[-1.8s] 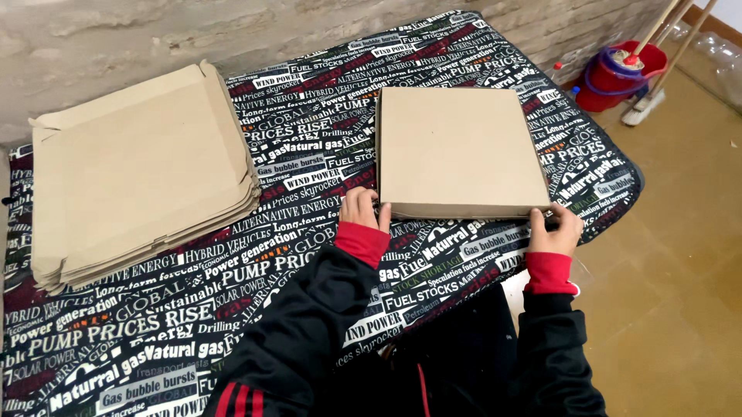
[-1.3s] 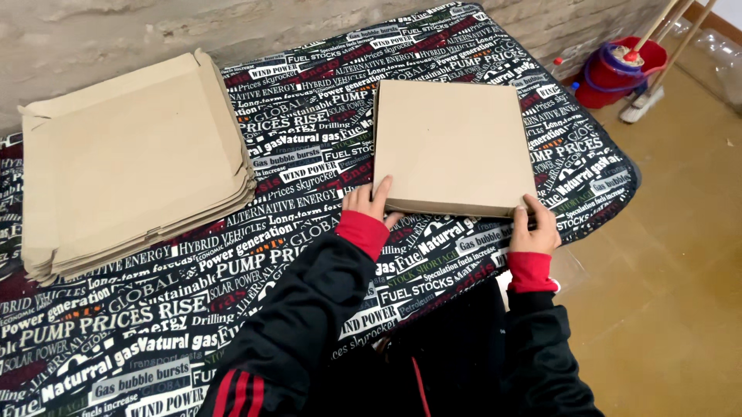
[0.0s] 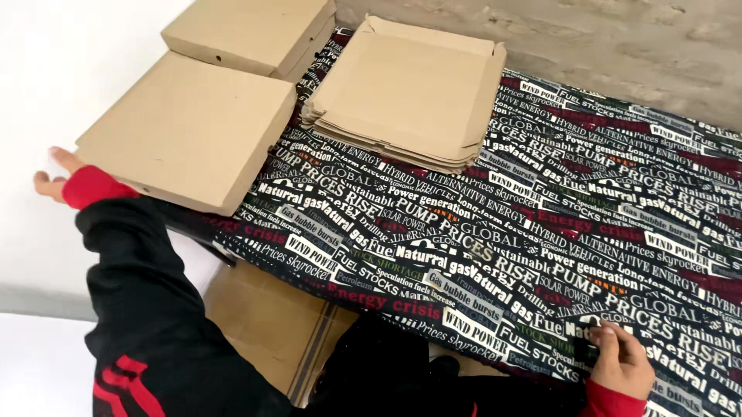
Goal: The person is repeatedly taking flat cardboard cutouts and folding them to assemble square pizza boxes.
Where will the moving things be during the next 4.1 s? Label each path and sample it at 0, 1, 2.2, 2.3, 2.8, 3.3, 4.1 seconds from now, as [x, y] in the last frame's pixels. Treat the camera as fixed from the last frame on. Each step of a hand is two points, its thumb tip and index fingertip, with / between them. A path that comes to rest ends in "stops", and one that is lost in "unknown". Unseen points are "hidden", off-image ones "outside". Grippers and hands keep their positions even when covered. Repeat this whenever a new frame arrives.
closed cardboard pizza box: [185, 127] [168, 114] [280, 130] stops
foldable cardboard box cutout: [410, 85] [410, 85] [414, 81] [419, 86] [553, 167] [655, 226] [657, 222]
left hand: [56, 159]/[50, 179] [214, 169]/[182, 156] [384, 132]/[386, 133] [395, 139]/[398, 140] [515, 226]/[528, 223] [597, 272]/[608, 273] [535, 257]/[542, 231]
right hand: [611, 331]/[603, 324] [601, 330]/[600, 326] [603, 329]/[599, 324] [602, 329]/[598, 324] [606, 331]/[601, 324] [602, 314]/[622, 304] [588, 298]/[627, 280]

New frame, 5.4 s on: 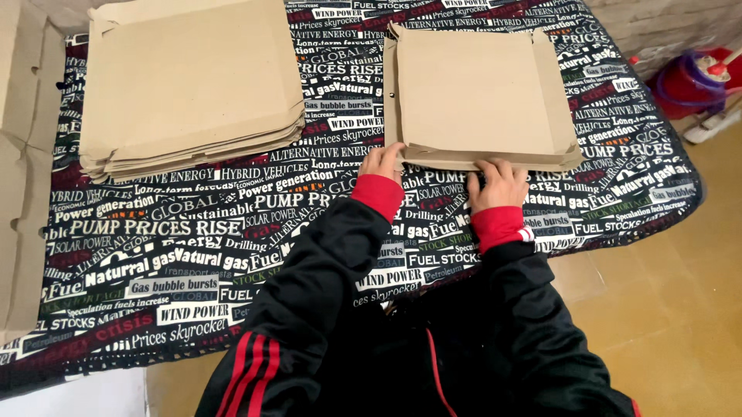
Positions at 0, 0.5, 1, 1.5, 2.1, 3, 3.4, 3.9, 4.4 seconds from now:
foldable cardboard box cutout: [478, 95] [478, 95] [484, 96] [480, 98] [488, 99] [546, 104] stops
left hand: [398, 171]/[404, 144] [403, 156]/[403, 154] [410, 164]/[413, 159] [390, 139]/[388, 138] [378, 137]/[373, 136] [398, 152]/[397, 154] [412, 165]/[411, 163] stops
right hand: [471, 178]/[479, 159] [470, 165]/[481, 166] [468, 166]/[476, 166] [470, 171]/[477, 171] [509, 162]/[517, 149] [571, 181]/[584, 167] [491, 165]/[499, 149] [496, 168]/[507, 154] [488, 164]/[494, 168]

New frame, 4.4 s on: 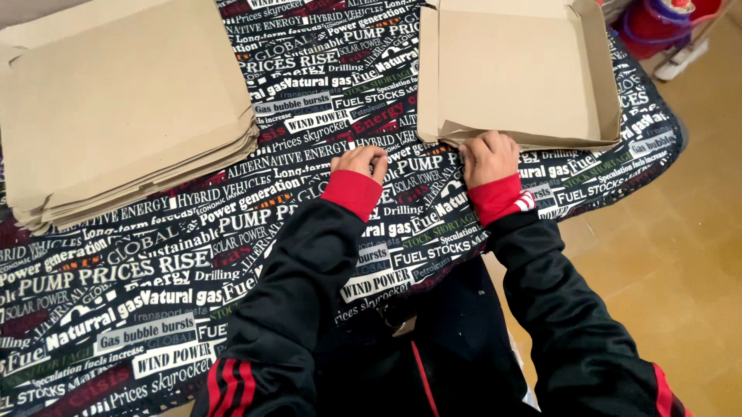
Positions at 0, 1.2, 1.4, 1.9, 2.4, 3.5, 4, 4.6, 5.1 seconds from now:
foldable cardboard box cutout: [516, 70] [477, 88] [479, 88] [482, 89] [481, 89] [477, 91] [461, 79] [470, 71] [474, 73]
left hand: [384, 157]/[384, 157] [395, 158]/[393, 156] [398, 160]/[397, 156] [396, 176]/[412, 149] [386, 172]/[387, 167] [383, 143]/[381, 140] [345, 131]/[341, 122] [369, 139]/[364, 117] [374, 125]/[370, 98]
right hand: [462, 144]/[468, 147] [425, 173]/[427, 174] [425, 173]/[427, 174] [425, 173]/[428, 174] [429, 166]/[433, 167] [425, 173]/[425, 171] [542, 172]/[540, 165] [428, 153]/[437, 119] [435, 152]/[437, 135]

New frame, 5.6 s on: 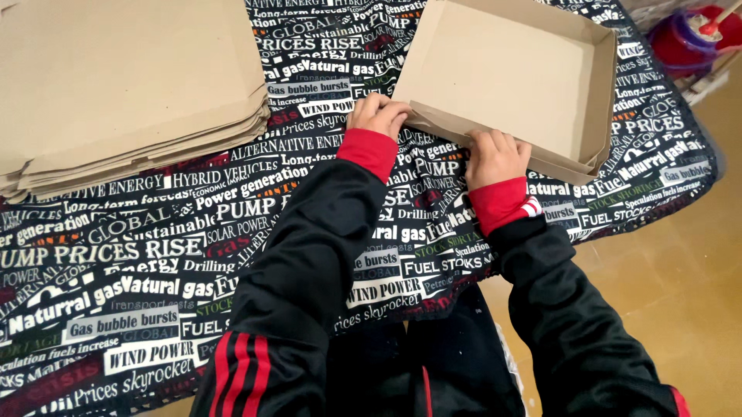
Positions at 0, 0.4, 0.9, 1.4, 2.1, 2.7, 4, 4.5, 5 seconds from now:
foldable cardboard box cutout: [508, 83] [513, 86] [518, 86] [513, 91] [571, 89] [534, 92] stops
left hand: [401, 117]/[404, 114] [413, 119]/[418, 119] [412, 119]/[423, 116] [378, 105]/[391, 98] [366, 105]/[372, 93] [418, 130]/[429, 118] [417, 151]/[404, 116] [421, 148]/[437, 113] [421, 149]/[430, 110]
right hand: [473, 144]/[468, 138] [474, 143]/[471, 138] [476, 143]/[475, 141] [469, 157]/[461, 152] [570, 165]/[579, 144] [500, 154]/[483, 143] [481, 161]/[481, 153] stops

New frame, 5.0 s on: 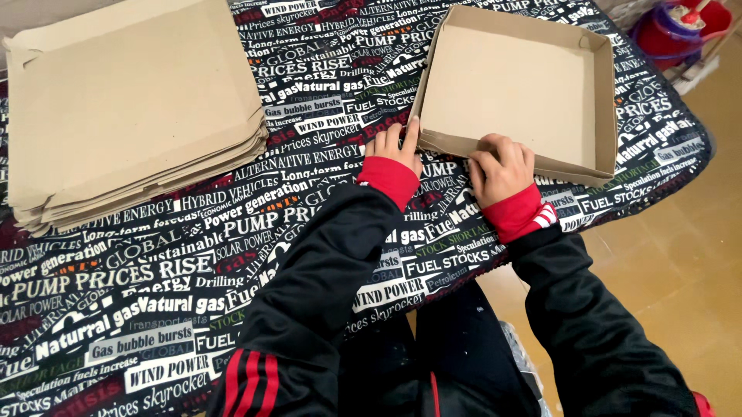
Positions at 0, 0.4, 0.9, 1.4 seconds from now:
left hand: [414, 157]/[418, 120] [425, 141]/[419, 131] [421, 135]/[411, 136] [430, 137]/[422, 139]

